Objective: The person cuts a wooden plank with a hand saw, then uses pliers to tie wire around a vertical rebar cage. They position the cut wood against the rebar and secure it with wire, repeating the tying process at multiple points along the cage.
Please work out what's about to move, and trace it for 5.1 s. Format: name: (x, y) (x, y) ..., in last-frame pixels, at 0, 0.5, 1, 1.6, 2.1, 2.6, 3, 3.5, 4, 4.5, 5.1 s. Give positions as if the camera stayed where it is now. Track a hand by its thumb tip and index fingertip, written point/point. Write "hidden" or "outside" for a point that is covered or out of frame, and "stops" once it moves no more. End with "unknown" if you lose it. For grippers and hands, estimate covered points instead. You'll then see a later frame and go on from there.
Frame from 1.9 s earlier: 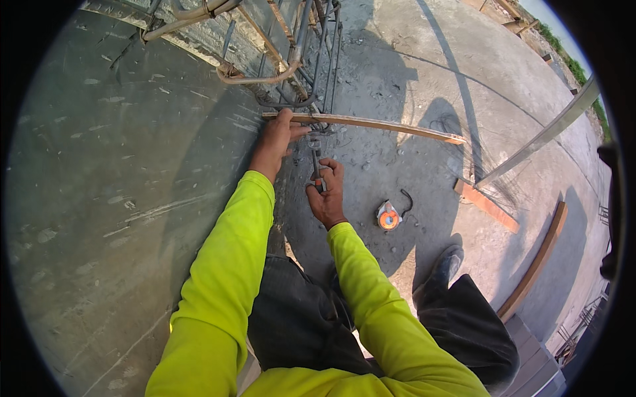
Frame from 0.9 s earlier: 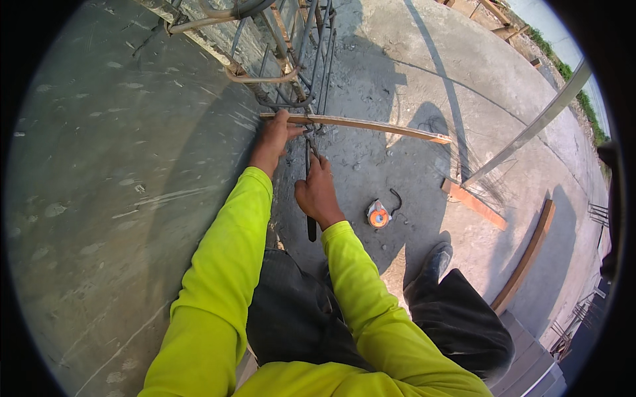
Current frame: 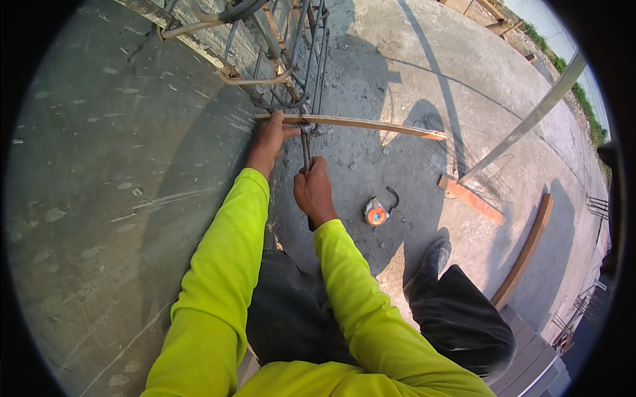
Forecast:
black pliers with orange bands: (307, 164) (297, 169) (306, 167) (304, 168) (307, 169) (311, 169) (303, 175) (315, 173) (323, 180) (339, 155) (340, 146)
right hand: (300, 174)/(306, 167) (292, 179)/(293, 167) (297, 175)/(299, 169) (296, 179)/(295, 170) (300, 178)/(301, 173) (304, 178)/(306, 174) (297, 176)/(289, 174) (303, 182)/(322, 159) (324, 196)/(323, 168) (340, 166)/(337, 140) (344, 157)/(334, 136)

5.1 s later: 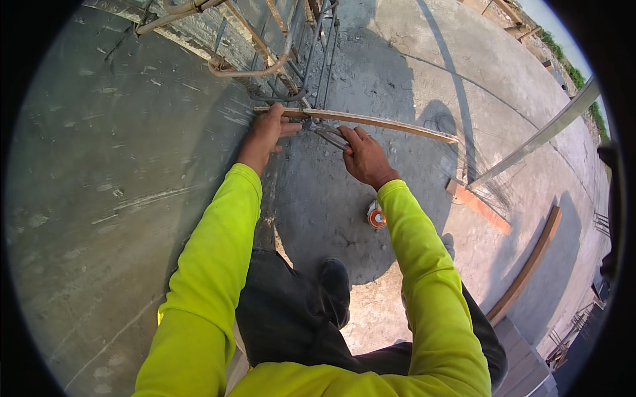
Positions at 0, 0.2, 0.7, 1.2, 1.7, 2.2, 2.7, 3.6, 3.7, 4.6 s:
black pliers with orange bands: (344, 143) (342, 148) (343, 148) (365, 171) (371, 172) stops
piece of thin tie wire: hidden hidden hidden hidden (432, 154) (362, 186) (350, 200) (409, 193) (390, 183) (407, 186)
left hand: (278, 103)/(288, 118) (278, 103)/(288, 118) (278, 102)/(287, 118) (269, 100)/(281, 116) (266, 102)/(280, 117) (323, 145)/(310, 158) (315, 197)/(334, 198) (339, 190)/(343, 205) (318, 173)/(323, 184) (352, 211)/(365, 207)
right hand: (348, 154)/(339, 132) (347, 153)/(338, 134) (348, 150)/(342, 136) (374, 163)/(381, 157) (430, 156)/(430, 154) (365, 194)/(367, 189) (368, 226)/(375, 208) (476, 241)/(463, 225) (443, 231)/(425, 224) (450, 208)/(435, 205)

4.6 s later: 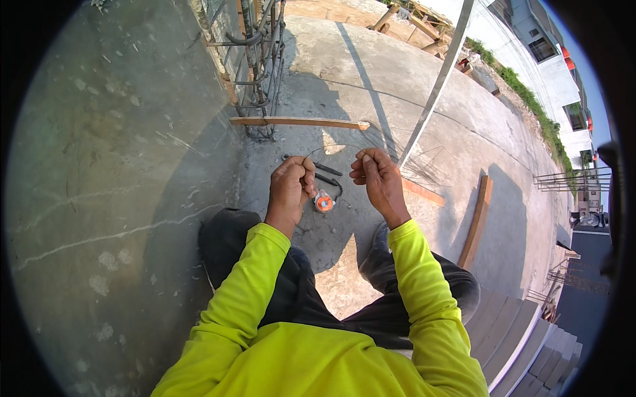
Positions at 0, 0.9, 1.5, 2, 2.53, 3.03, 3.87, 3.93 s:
piece of thin tie wire: (335, 146) (296, 188) (340, 175) (336, 184) (341, 182) (312, 173) (255, 149) (255, 147)
left hand: (303, 168)/(311, 163) (269, 155)/(274, 158) (319, 175)/(314, 177) (314, 190)/(316, 199) (313, 188)/(315, 193) (291, 170)/(290, 167) (239, 138)/(219, 120) (239, 137)/(219, 120)
right hand: (366, 155)/(357, 158) (312, 198)/(306, 195) (364, 177)/(360, 174) (361, 183)/(357, 178) (370, 185)/(368, 182) (347, 186)/(338, 181) (265, 158)/(262, 154) (263, 154)/(260, 150)

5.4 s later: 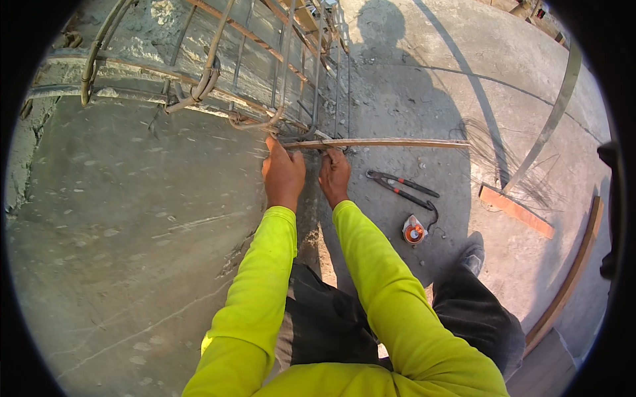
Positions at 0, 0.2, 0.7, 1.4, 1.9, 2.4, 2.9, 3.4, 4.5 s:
black pliers with orange bands: (399, 186) (399, 186) (399, 186) (399, 186) (399, 186) (399, 186) (399, 186) (399, 186) (391, 197)
piece of thin tie wire: (316, 150) (309, 151) (302, 150) (307, 159) (303, 156) (305, 156) stops
left hand: (296, 152)/(275, 140) (291, 150)/(275, 146) (291, 159)/(286, 159) (299, 157)/(295, 159) (298, 159)/(296, 160) (300, 159)/(296, 156) (294, 154)/(293, 156) (305, 160)/(304, 163) (303, 149)/(312, 152)
right hand: (326, 154)/(323, 149) (322, 155)/(320, 152) (312, 152)/(311, 149) (308, 161)/(305, 159) (311, 174)/(302, 162) (307, 160)/(305, 151) (309, 155)/(308, 151) (310, 155)/(306, 158) (399, 218)/(401, 215)

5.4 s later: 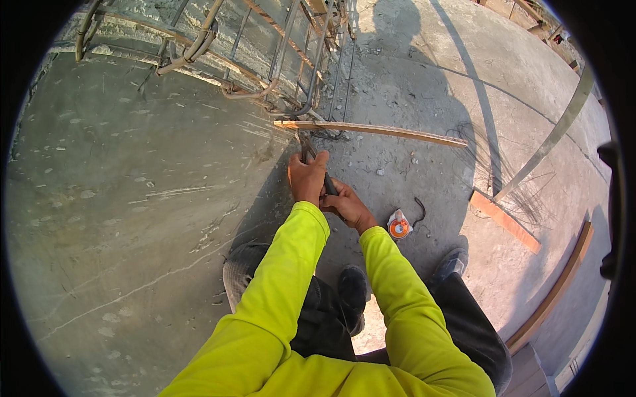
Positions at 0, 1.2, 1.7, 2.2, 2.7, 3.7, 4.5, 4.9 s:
black pliers with orange bands: (317, 167) (316, 176) (314, 176) (321, 167) (309, 159) (303, 149) (304, 146) (309, 177)
left hand: (324, 154)/(310, 158) (313, 147)/(318, 155) (317, 148)/(318, 155) (325, 150)/(314, 153) (320, 152)/(311, 160) stops
right hand: (320, 202)/(321, 192) (316, 202)/(313, 197) (309, 201)/(309, 198) (322, 199)/(328, 193) (305, 205)/(319, 188) (310, 198)/(315, 192) (312, 196)/(307, 193) (293, 203)/(307, 193)

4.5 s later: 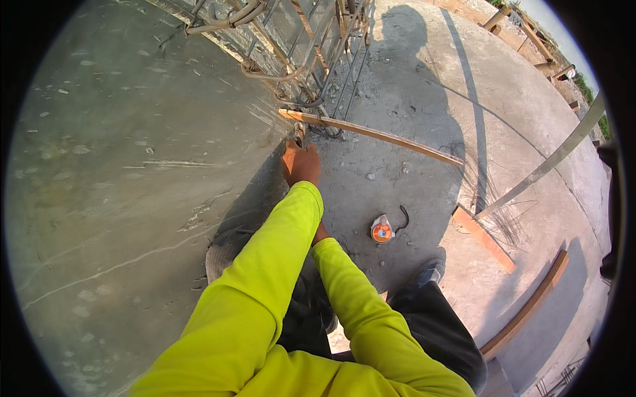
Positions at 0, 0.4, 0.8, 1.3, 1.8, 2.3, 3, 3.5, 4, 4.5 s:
black pliers with orange bands: (300, 140) (302, 171) (299, 143) (308, 163) (304, 148) (308, 170) (317, 167) hidden hidden hidden
left hand: (312, 147)/(300, 148) (316, 149)/(313, 154) (307, 148)/(293, 146) (313, 144)/(309, 151) (316, 143)/(310, 150) (316, 150)/(307, 149) (313, 153)/(304, 157) unknown
right hand: (300, 190)/(295, 186) (282, 195)/(297, 187) (288, 194)/(291, 191) (296, 194)/(311, 190) (296, 193)/(306, 185) (298, 193)/(309, 183) (314, 196)/(316, 190) (330, 218)/(337, 207) (344, 197)/(350, 191) (352, 194)/(358, 186)

